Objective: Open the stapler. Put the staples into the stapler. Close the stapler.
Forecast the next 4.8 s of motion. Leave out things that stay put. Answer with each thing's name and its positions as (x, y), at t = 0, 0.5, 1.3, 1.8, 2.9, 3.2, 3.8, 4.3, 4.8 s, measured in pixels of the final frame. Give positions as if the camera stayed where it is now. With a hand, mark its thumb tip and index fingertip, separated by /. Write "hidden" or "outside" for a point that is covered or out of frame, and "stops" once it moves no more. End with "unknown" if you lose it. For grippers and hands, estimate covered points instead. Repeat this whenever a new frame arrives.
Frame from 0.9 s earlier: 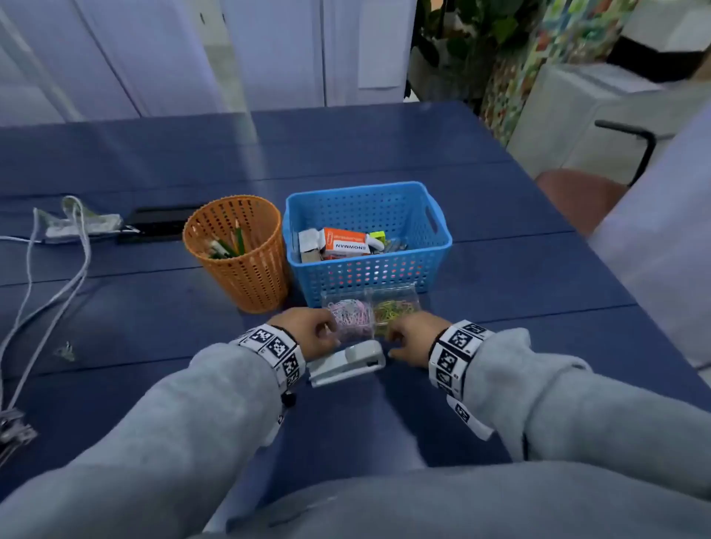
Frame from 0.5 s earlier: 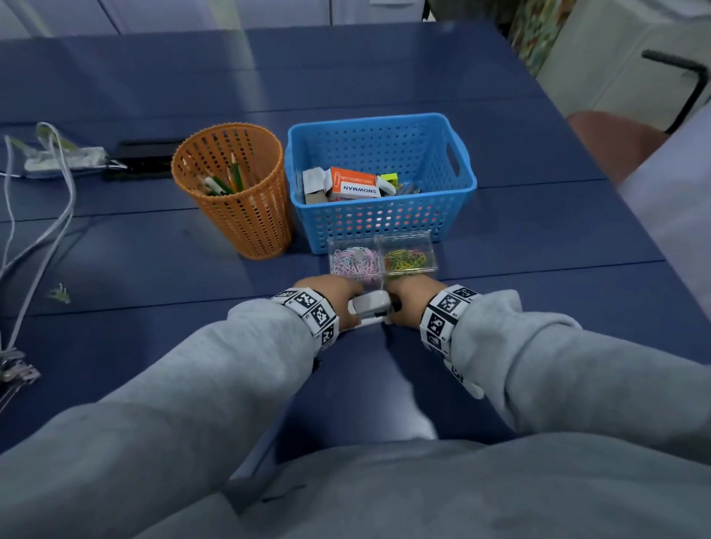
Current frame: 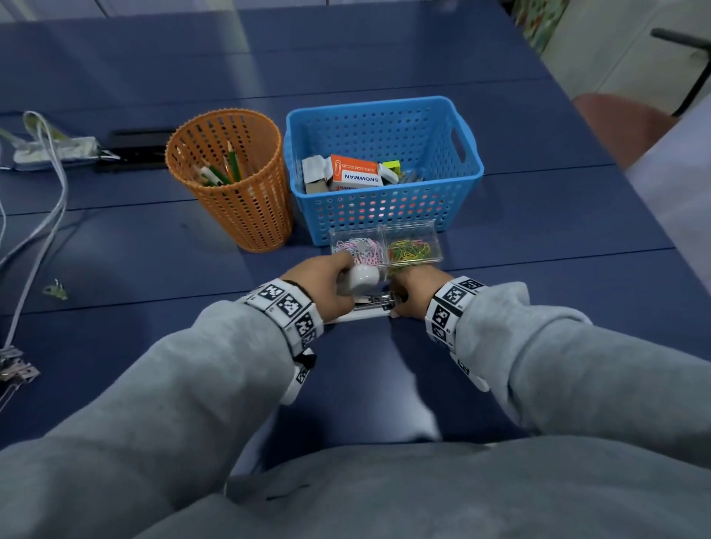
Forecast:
white stapler: (362, 301) (336, 305) (357, 307) (358, 306) (357, 307) (357, 306) (348, 307) (341, 307) (341, 303)
strip of staples: hidden hidden hidden (437, 309) hidden hidden (362, 299) hidden hidden
left hand: (354, 300)/(353, 280) (280, 313)/(275, 298) (342, 316)/(348, 296) (343, 315)/(349, 296) (344, 317)/(350, 297) (343, 316)/(349, 297) (342, 317)/(348, 296) (301, 324)/(307, 297) (283, 305)/(285, 291)
right hand: (390, 315)/(394, 297) (390, 318)/(397, 306) (412, 304)/(416, 290) (439, 316)/(443, 310) (377, 293)/(378, 285) (378, 292)/(379, 287) (370, 306)/(374, 297) (377, 306)/(381, 296) (383, 312)/(388, 296)

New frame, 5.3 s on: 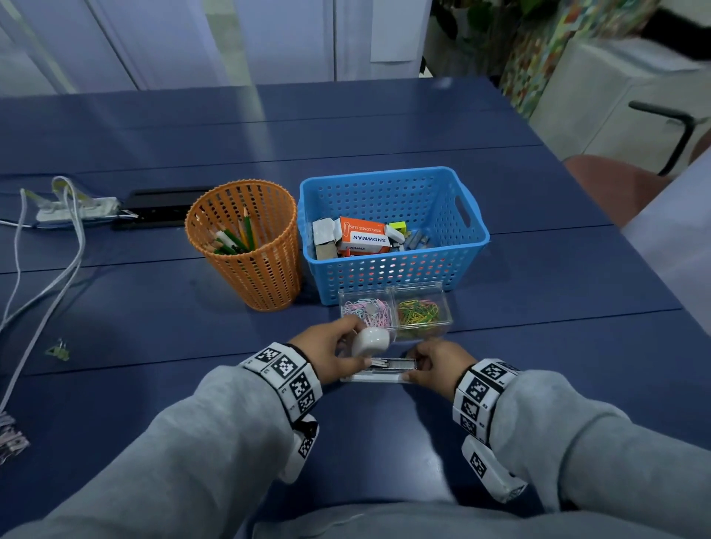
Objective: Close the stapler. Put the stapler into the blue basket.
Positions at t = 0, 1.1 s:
white stapler: (378, 362) (397, 357)
right hand: (399, 374)/(405, 357) (406, 357)/(408, 354)

